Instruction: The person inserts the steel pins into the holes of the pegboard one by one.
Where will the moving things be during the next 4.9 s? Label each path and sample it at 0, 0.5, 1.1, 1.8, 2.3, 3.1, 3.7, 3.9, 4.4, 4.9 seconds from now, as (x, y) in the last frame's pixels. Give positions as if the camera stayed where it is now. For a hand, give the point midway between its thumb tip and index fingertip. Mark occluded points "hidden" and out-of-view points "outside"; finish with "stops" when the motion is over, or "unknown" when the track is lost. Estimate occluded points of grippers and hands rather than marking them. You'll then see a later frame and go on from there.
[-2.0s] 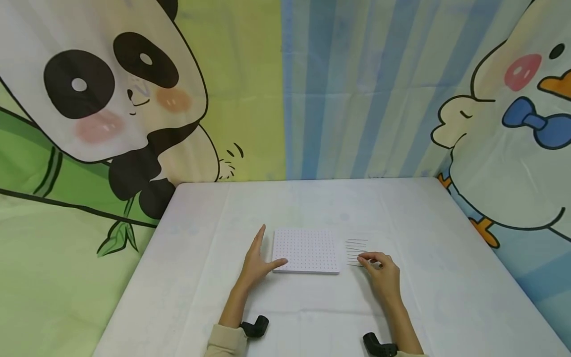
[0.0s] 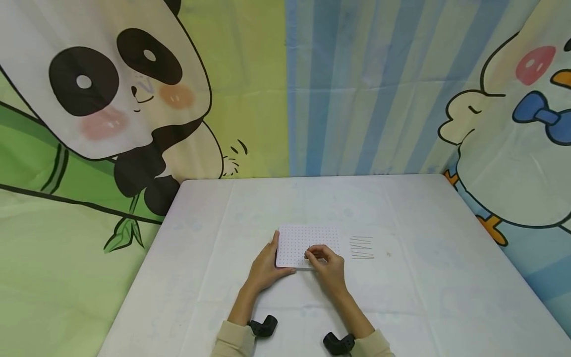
steel pin: (363, 258) (363, 258) (363, 258) (363, 258) (363, 258) (361, 260) (344, 255) (335, 253) (305, 255) (299, 256)
right hand: (306, 254) (297, 260) (296, 262) (322, 256) (360, 256) (359, 260) (343, 256) (332, 252) (306, 251) (299, 254)

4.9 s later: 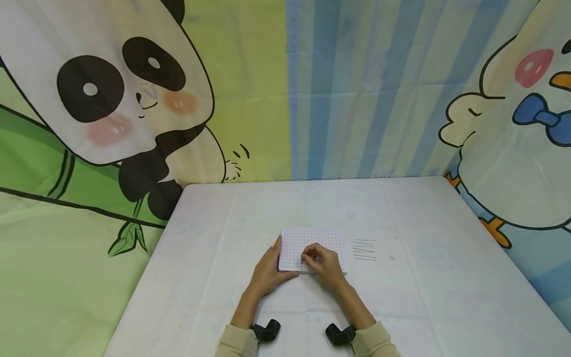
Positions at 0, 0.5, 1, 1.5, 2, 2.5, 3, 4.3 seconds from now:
steel pin: (365, 260) (365, 260) (365, 260) (365, 260) (365, 260) (365, 260) (364, 259) (351, 262)
right hand: (301, 257) (299, 260) (299, 262) (299, 262) (317, 255) (357, 251) (362, 260) (351, 263)

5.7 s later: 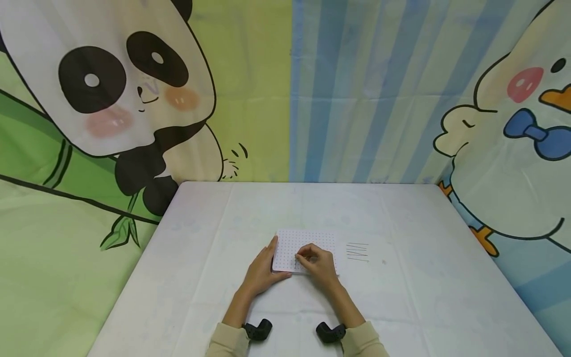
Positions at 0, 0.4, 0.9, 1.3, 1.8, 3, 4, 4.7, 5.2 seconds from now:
steel pin: (358, 260) (358, 260) (358, 260) (358, 260) (358, 260) (355, 260) (354, 262) (332, 254) (304, 255)
right hand: (295, 257) (294, 258) (294, 258) (294, 260) (299, 255) (353, 258) (352, 264) (330, 253) (306, 249)

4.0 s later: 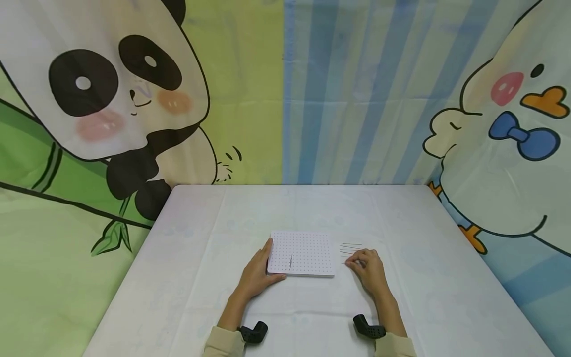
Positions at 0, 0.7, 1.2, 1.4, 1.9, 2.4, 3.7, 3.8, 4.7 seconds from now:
steel pin: (348, 262) (326, 255) (298, 255) (292, 255) stops
right hand: (345, 264) (324, 254) (300, 250) (292, 252) (290, 253) (289, 255) (335, 250) (342, 251) (347, 257)

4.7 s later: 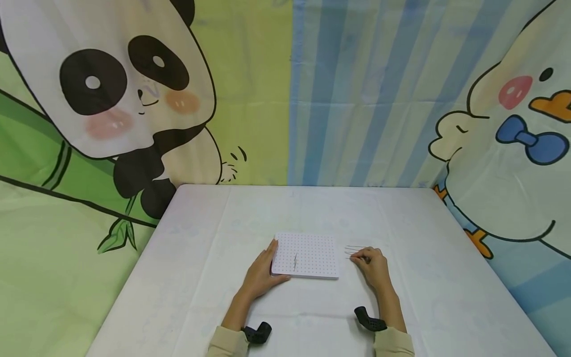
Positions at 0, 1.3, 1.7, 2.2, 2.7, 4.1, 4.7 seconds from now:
steel pin: (352, 258) (328, 257) (319, 256) (299, 253) stops
right hand: (351, 259) (327, 259) (318, 250) (302, 249) (295, 253) (294, 257) (314, 260)

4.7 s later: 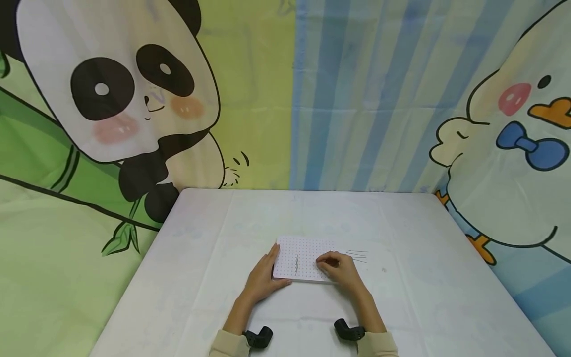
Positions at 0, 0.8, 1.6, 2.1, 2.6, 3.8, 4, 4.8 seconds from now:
steel pin: (359, 260) (354, 259) (353, 260) (347, 263) (333, 255) (296, 256) stops
right hand: (316, 264) (353, 258) (352, 260) (347, 265) (330, 252) (297, 253) (296, 253) (313, 251)

